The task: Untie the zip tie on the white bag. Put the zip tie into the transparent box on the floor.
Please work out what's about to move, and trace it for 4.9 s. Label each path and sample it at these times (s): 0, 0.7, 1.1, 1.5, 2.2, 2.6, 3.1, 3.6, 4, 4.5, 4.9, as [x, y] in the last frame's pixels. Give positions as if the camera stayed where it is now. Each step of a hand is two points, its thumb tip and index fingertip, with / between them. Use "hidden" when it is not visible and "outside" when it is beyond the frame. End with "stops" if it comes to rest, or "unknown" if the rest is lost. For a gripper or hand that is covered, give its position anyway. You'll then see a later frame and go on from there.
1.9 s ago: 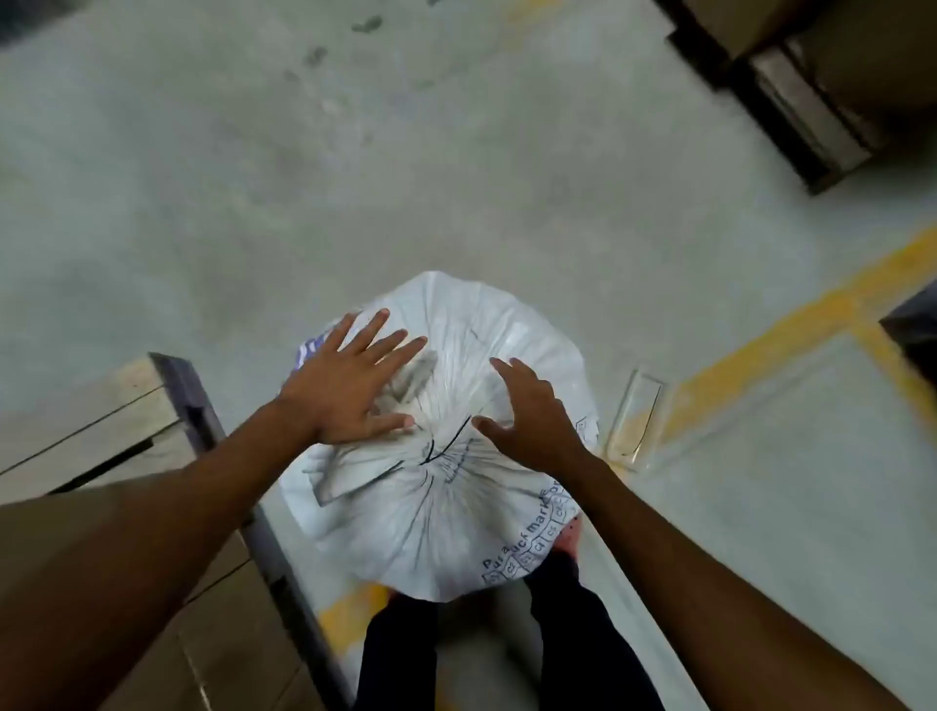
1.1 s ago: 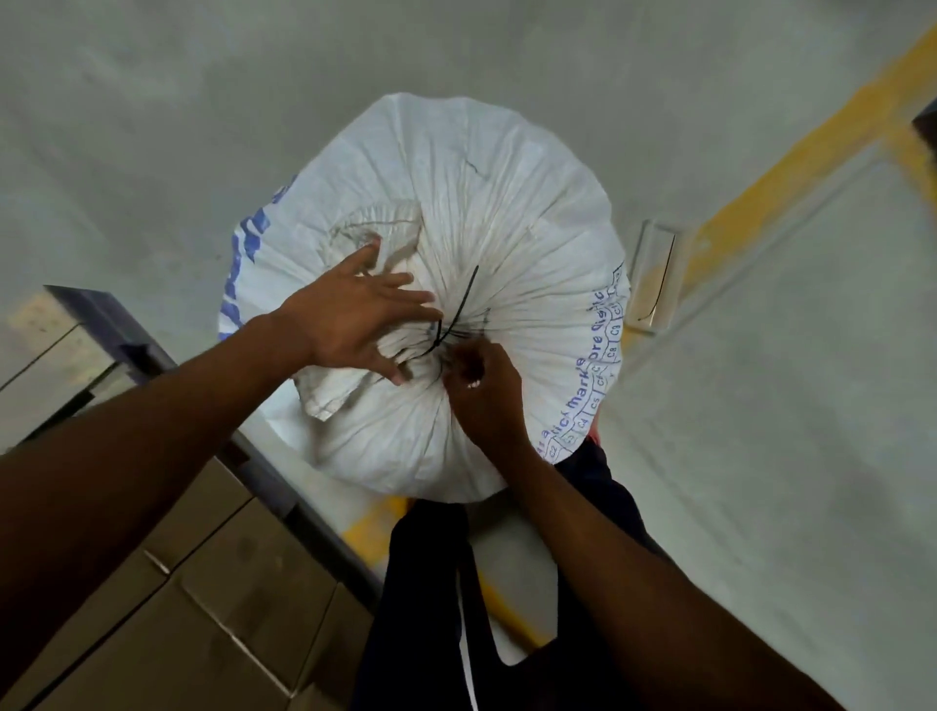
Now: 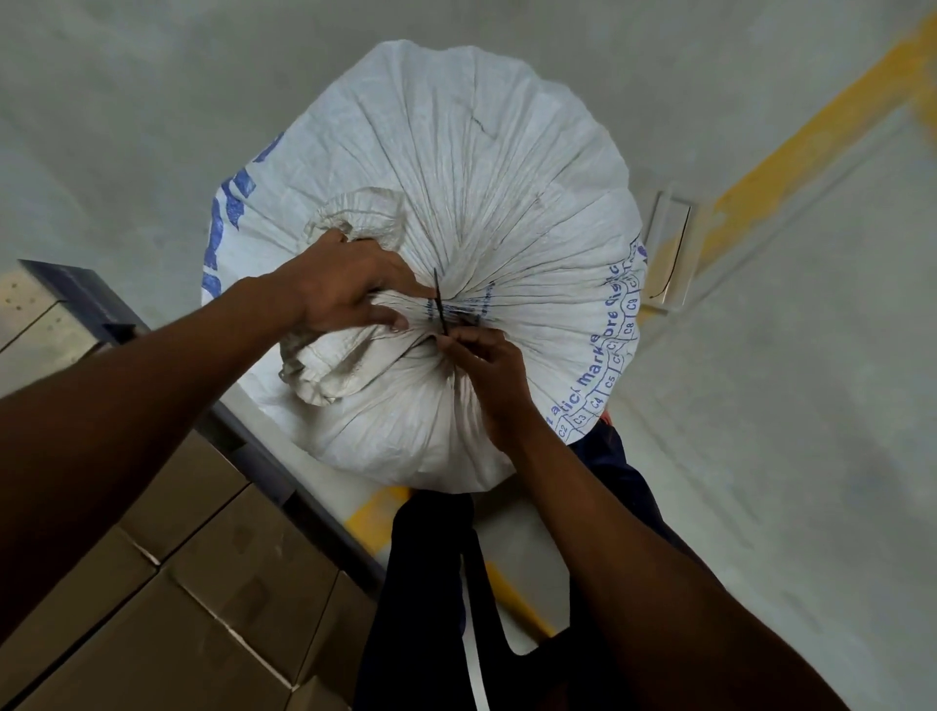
black zip tie: [439, 317] [458, 346] [471, 292] [450, 257] [504, 223] [570, 224] [717, 240] [713, 267] [673, 284] stops
left hand: [412, 321]/[436, 292] [444, 297]/[443, 277] [459, 268]/[450, 267] [454, 208]/[445, 202] [443, 181]/[423, 187] [483, 221]/[473, 230] [684, 184]/[669, 196] [701, 229]/[692, 231] [662, 248]/[657, 250] [667, 256]/[668, 236] [705, 226]/[729, 153]
right hand: [436, 343]/[440, 344] [464, 357]/[467, 357] [496, 296]/[482, 302] [453, 265]/[449, 270] [542, 248]/[535, 230] [591, 214]/[588, 185] [734, 211]/[724, 201] [720, 250]/[718, 248] [677, 275]/[676, 278] [671, 279]/[679, 263] [724, 248]/[764, 185]

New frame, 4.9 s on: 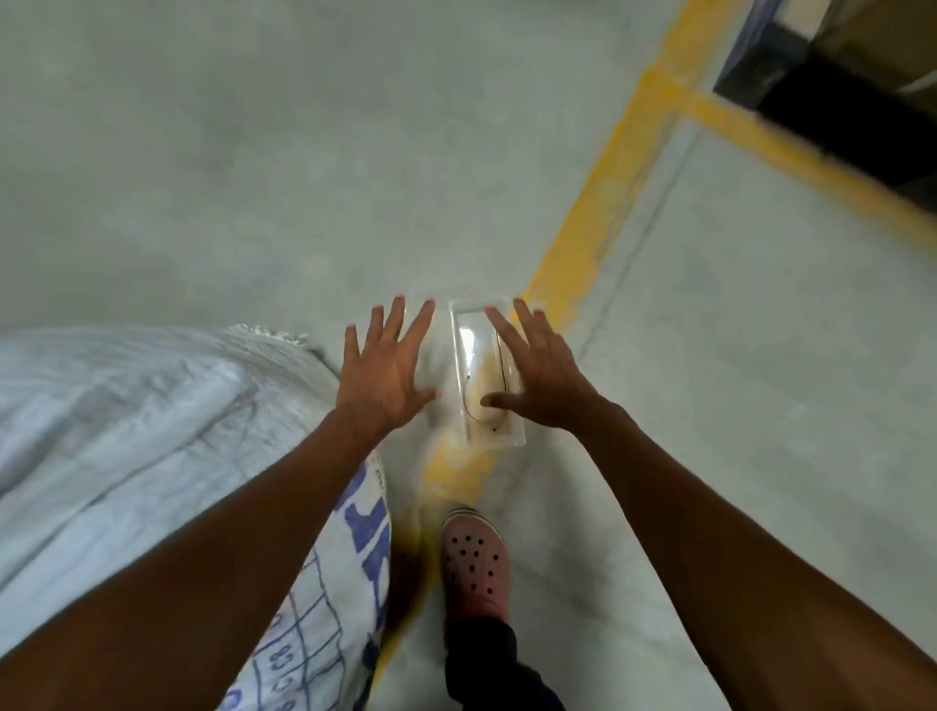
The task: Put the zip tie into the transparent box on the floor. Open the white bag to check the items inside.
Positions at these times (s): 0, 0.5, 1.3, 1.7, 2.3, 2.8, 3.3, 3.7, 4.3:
white woven bag with blue print: [176, 498] [176, 498] [176, 498] outside outside outside outside outside outside
left hand: [443, 384]/[424, 293] outside outside outside outside outside outside outside outside
right hand: [480, 401]/[495, 307] [29, 516]/outside outside outside outside outside outside outside outside

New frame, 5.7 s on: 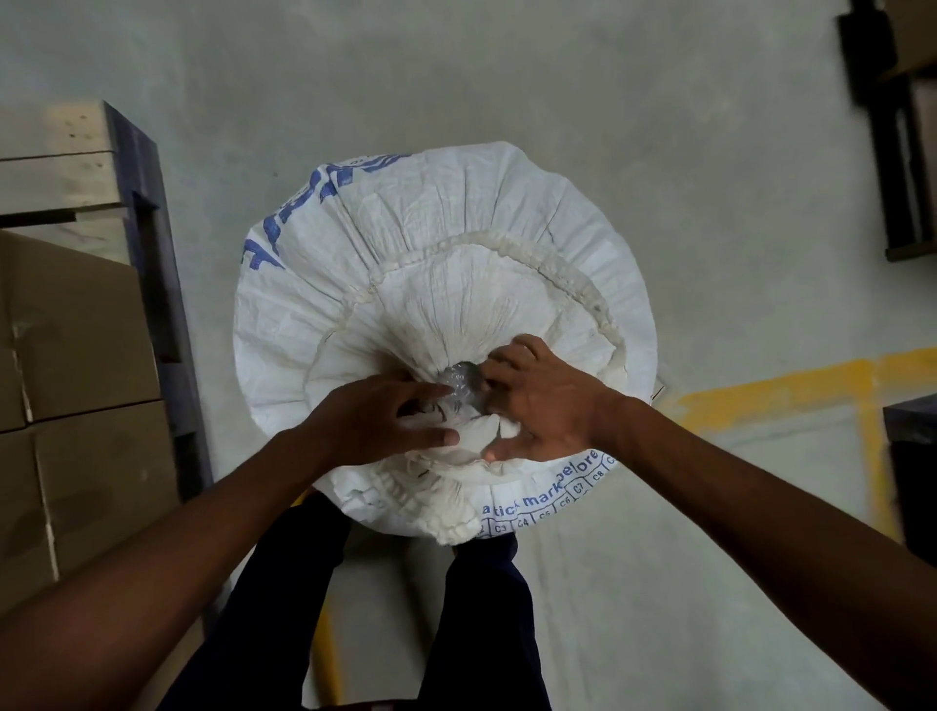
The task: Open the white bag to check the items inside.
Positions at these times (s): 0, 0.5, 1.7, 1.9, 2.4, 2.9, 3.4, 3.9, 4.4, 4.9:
white woven bag with blue print: [447, 343] [450, 347] [453, 349] [457, 349] [465, 345] [461, 333] [463, 324] [456, 320] [456, 328] [453, 334]
left hand: [458, 438]/[453, 384] [453, 449]/[425, 410] [442, 484]/[408, 447] [449, 484]/[417, 444] [449, 432]/[439, 343] [432, 328]/[404, 256] [458, 269]/[397, 194] [445, 292]/[404, 214] [437, 438]/[414, 431] [432, 454]/[403, 440]
right hand: [484, 449]/[496, 409] [489, 452]/[487, 407] [512, 507]/[487, 440] [512, 509]/[491, 438] [510, 455]/[520, 402] [527, 354]/[556, 286] [547, 301]/[556, 227] [519, 326]/[518, 278] [520, 426]/[572, 459] [512, 453]/[569, 478]

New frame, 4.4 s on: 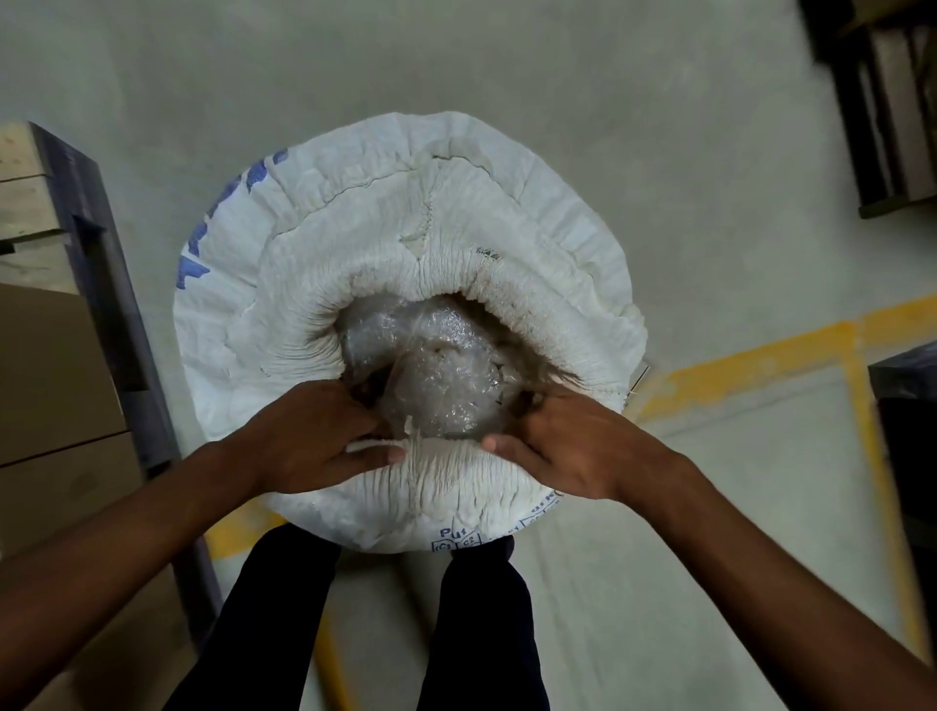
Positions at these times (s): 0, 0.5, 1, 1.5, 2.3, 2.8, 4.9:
white woven bag with blue print: [410, 334] [409, 340] [408, 340] [402, 343] [402, 334] [401, 332] [411, 358]
left hand: [399, 454]/[379, 446] [394, 472]/[369, 456] [439, 302]/[387, 222] [391, 228]/[329, 257] [393, 238]/[337, 256] [372, 273]/[309, 288] [346, 449]/[256, 421]
right hand: [485, 432]/[544, 461] [480, 462]/[545, 479] [446, 313]/[500, 245] [470, 251]/[519, 277] [490, 210]/[524, 237] [504, 292]/[536, 321] [565, 406]/[543, 401]

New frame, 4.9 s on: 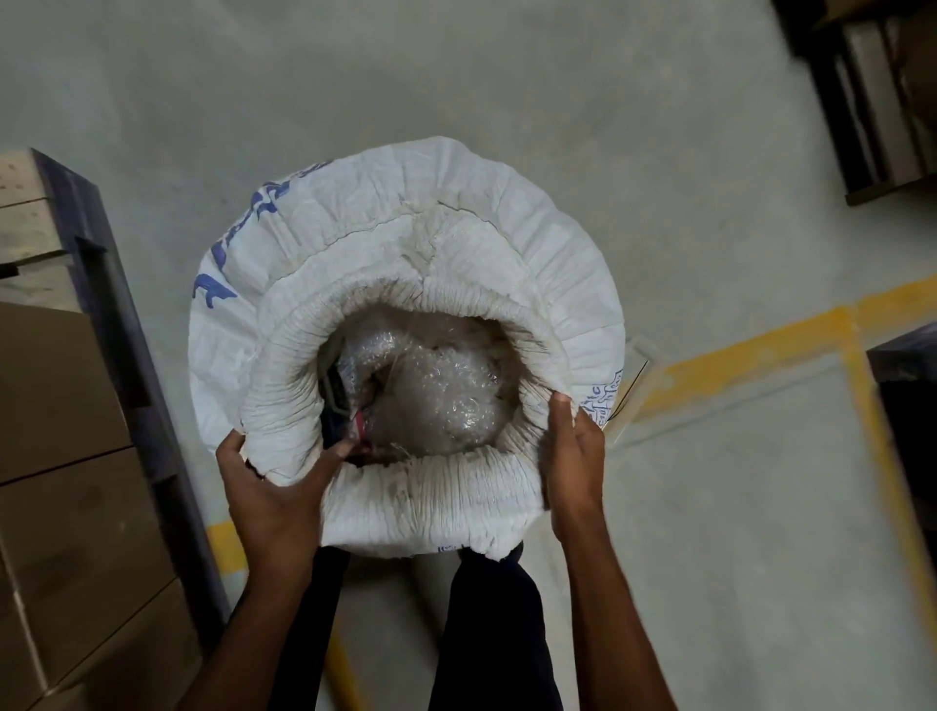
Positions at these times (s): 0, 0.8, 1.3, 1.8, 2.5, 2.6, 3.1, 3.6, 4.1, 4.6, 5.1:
white woven bag with blue print: [410, 352] [411, 348] [411, 346] [415, 351] [410, 343] [407, 341] [397, 333] [420, 305] [416, 286] [400, 310] [403, 321]

